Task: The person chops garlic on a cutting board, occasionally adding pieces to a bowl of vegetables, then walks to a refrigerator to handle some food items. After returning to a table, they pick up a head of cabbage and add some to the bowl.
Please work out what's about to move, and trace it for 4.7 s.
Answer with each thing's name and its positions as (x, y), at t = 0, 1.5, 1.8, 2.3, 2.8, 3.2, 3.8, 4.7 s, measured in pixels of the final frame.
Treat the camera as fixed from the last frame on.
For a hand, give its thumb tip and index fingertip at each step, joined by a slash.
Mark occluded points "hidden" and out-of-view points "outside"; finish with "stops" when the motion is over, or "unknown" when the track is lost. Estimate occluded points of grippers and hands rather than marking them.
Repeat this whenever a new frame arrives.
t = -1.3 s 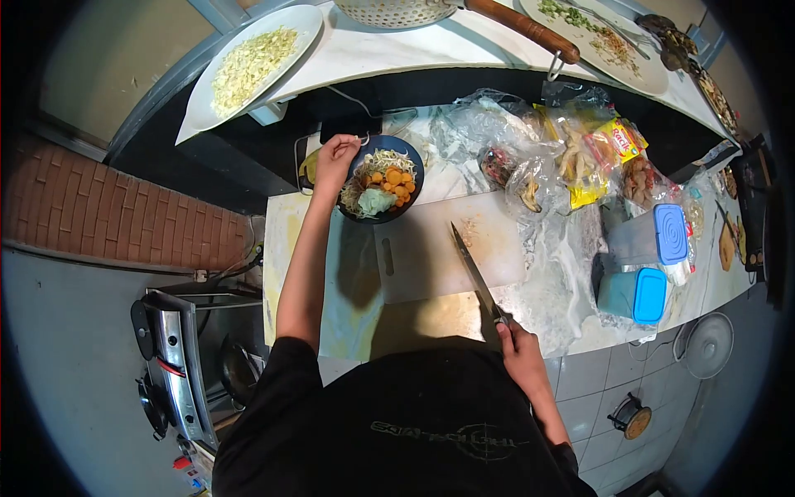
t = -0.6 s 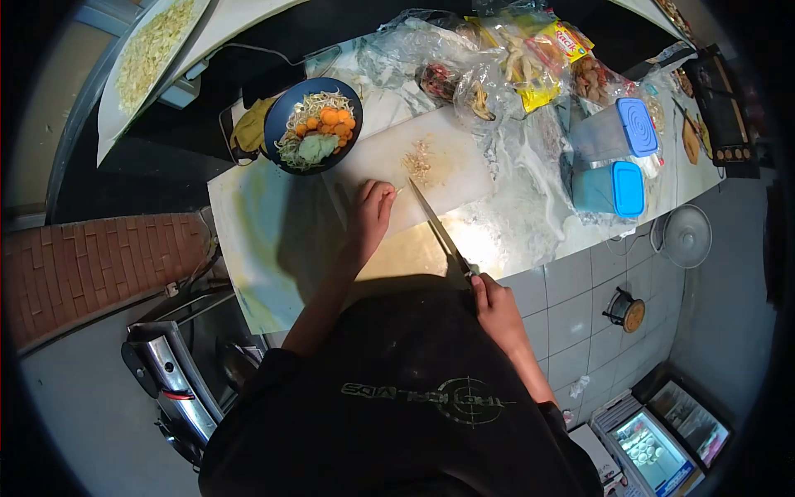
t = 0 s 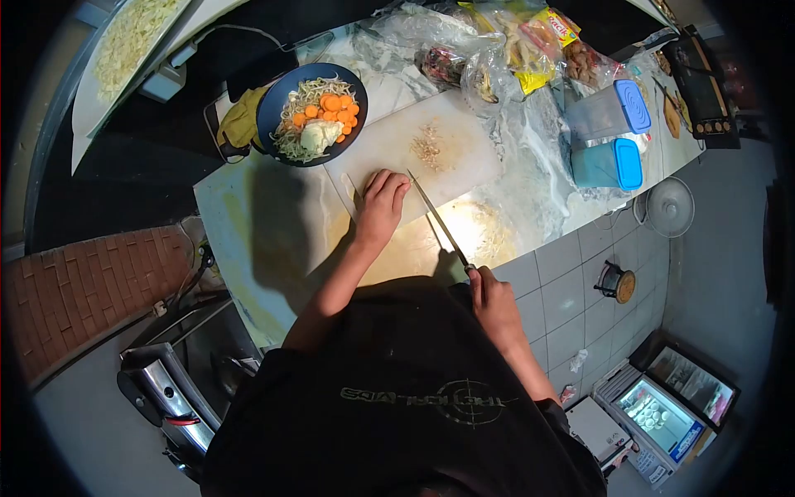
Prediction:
long kitchen knife: (446, 231) (442, 225) (443, 222) (440, 216) (441, 217) (443, 218) (448, 229) (438, 224)
left hand: (406, 182)/(404, 180) (298, 119)/(293, 117) (286, 116)/(275, 117) (319, 83)/(318, 79) (321, 65)/(324, 62) (319, 74)/(325, 65) (407, 192)/(406, 185) (404, 192)/(403, 187)

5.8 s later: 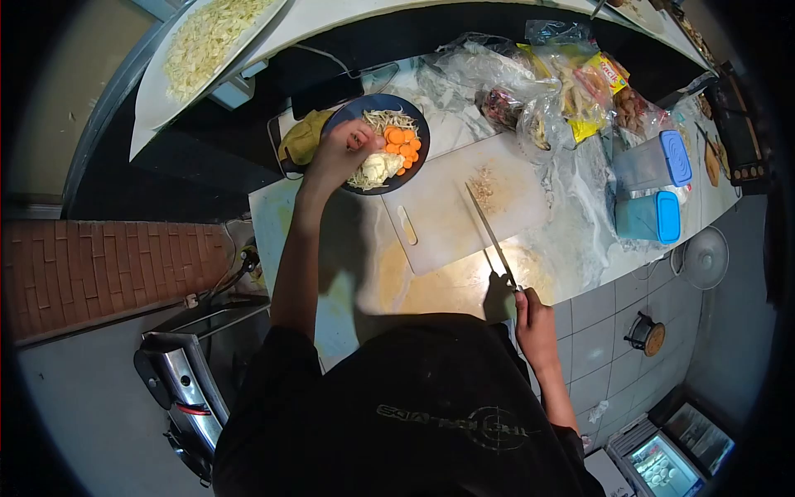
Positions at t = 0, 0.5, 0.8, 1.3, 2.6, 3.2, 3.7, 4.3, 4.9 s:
long kitchen knife: (494, 242) (483, 244) (479, 240) (485, 244) (492, 260) (480, 272) (478, 270) (486, 267) (491, 260)
bean sprout: hidden hidden hidden (367, 109) (452, 222) (449, 226) (449, 227) (446, 227) (421, 210)
left hand: (378, 139)/(369, 135) (353, 152)/(348, 151) (370, 115)/(363, 114) (361, 109)/(357, 105) (448, 217)/(448, 211) (441, 228)/(443, 222) (442, 229)/(442, 224) (442, 227)/(439, 223) (414, 208)/(414, 205)
right hand: (520, 289)/(523, 303) (511, 290)/(514, 301) (509, 290)/(512, 301) (512, 292)/(514, 302) (515, 308)/(514, 322) (504, 316)/(508, 327) (503, 314)/(507, 326) (509, 310)/(515, 322) (514, 303)/(517, 312)

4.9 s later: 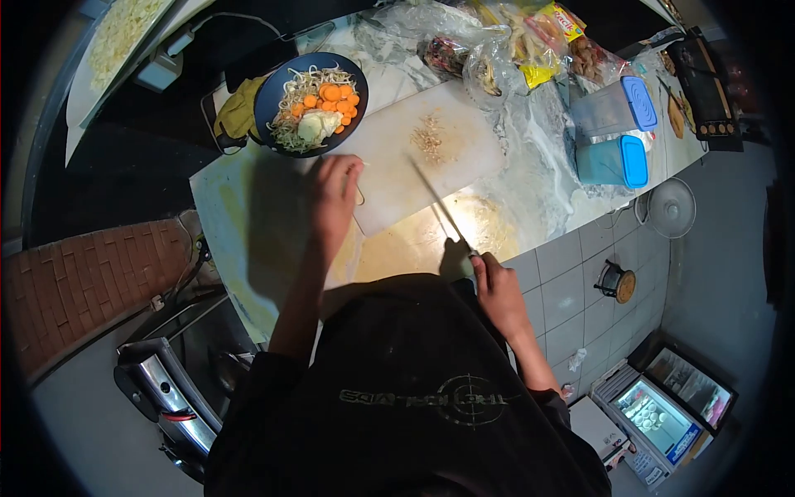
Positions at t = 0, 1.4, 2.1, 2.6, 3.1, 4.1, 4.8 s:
long kitchen knife: (446, 212) (459, 195) (450, 219) (446, 222) (442, 218) (451, 198) (512, 156)
bean sprout: hidden (291, 84) (415, 182) (414, 182) (412, 181) hidden hidden
left hand: (356, 165)/(356, 162) (287, 88)/(289, 81) (411, 180)/(410, 175) (409, 184)/(408, 179) (407, 184)/(405, 177) (281, 115)/(276, 108) (390, 217)/(362, 184)
right hand: (476, 256)/(480, 266) (484, 245)/(482, 265) (482, 271)/(478, 288) (478, 274)/(482, 285) (475, 269)/(480, 280) (482, 254)/(485, 258) (528, 193)/(535, 192)

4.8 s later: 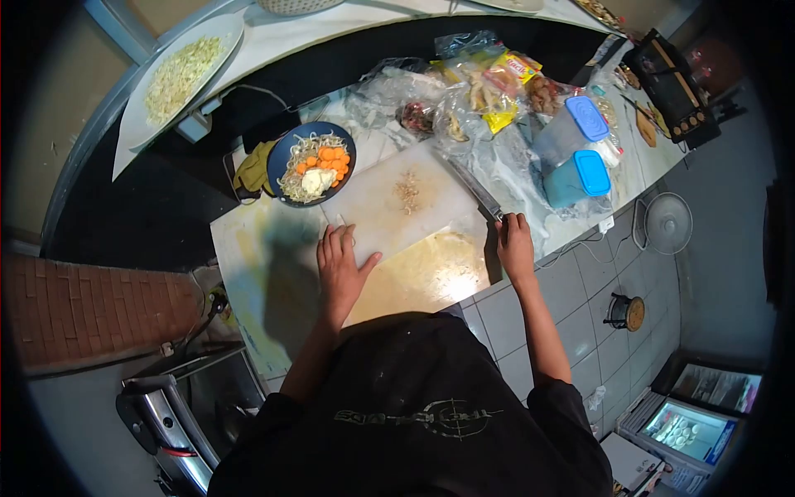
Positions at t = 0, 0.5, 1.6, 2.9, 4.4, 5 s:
long kitchen knife: (477, 190) (513, 207) hidden hidden hidden hidden
left hand: (378, 253)/(353, 225) (410, 258)/(406, 262) (669, 296)/(663, 300) (717, 315)/(715, 317) (736, 369)/(738, 370) (708, 333)/(706, 333)
right hand: (498, 221)/(505, 221) (506, 248)/(513, 242) (674, 327)/(667, 316) (714, 352)/(712, 350) (719, 356)/(717, 356) (707, 322)/(703, 324)

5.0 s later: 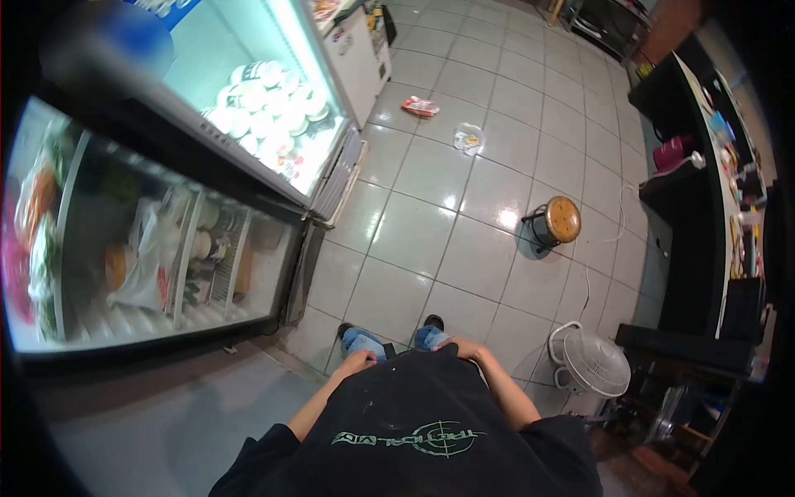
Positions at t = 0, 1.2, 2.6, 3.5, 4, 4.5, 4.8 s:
red and white paper wrapper: (420, 107) (420, 107) (445, 158) (457, 159) (463, 162) (474, 176) (482, 162)
white plastic bag: (467, 139) (467, 139) (467, 139) (467, 139) (471, 140) (472, 145) (476, 125)
yellow sauce packets: hidden (477, 134) (477, 134) (477, 134) (477, 138) (476, 141) (487, 119)
left hand: (376, 360)/(373, 358) (424, 104)/(429, 101) (458, 136)/(463, 131) (453, 141)/(455, 139) (460, 155)/(460, 141) (456, 148)/(457, 146) (465, 121)/(468, 118)
right hand: (439, 355)/(432, 348) (458, 164)/(459, 164) (457, 149)/(461, 145) (464, 144)/(471, 137) (465, 149)/(474, 143) (480, 150)/(482, 153) (491, 134)/(487, 137)

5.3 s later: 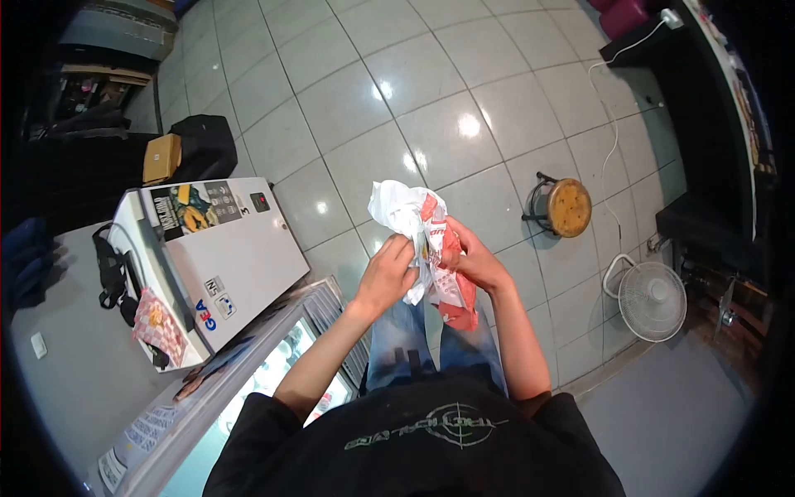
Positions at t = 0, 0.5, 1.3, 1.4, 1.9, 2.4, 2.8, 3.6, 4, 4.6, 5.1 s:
red and white paper wrapper: (447, 267) (508, 329) (475, 384) (475, 387) (497, 347) (650, 421) (560, 420) (585, 402) (566, 444) (481, 438) (433, 397)
white plastic bag: (402, 226) (454, 395) (421, 465) (425, 467) (380, 472) (404, 483) outside outside outside outside outside
yellow sauce packets: (445, 231) (493, 318) (488, 326) (487, 327) (483, 333) (739, 373) (567, 448) (632, 407) (561, 480) (452, 485) hidden
left hand: (413, 267)/(414, 246) (421, 351)/(424, 328) (426, 372)/(417, 369) (414, 373)/(407, 371) (308, 394)/(309, 386) (338, 385)/(332, 380) (351, 446)/(365, 406) (422, 468)/(411, 425) outside/(414, 406) outside/(415, 458) (382, 470)/(373, 440)
right hand: (437, 253)/(431, 214) (498, 305)/(474, 245) (439, 387)/(408, 306) (437, 385)/(406, 311) (496, 327)/(460, 280) (714, 418)/(760, 323) (548, 438)/(548, 390) (560, 418)/(616, 362) (559, 465)/(564, 416) (459, 437)/(478, 460) (454, 393)/(448, 387)

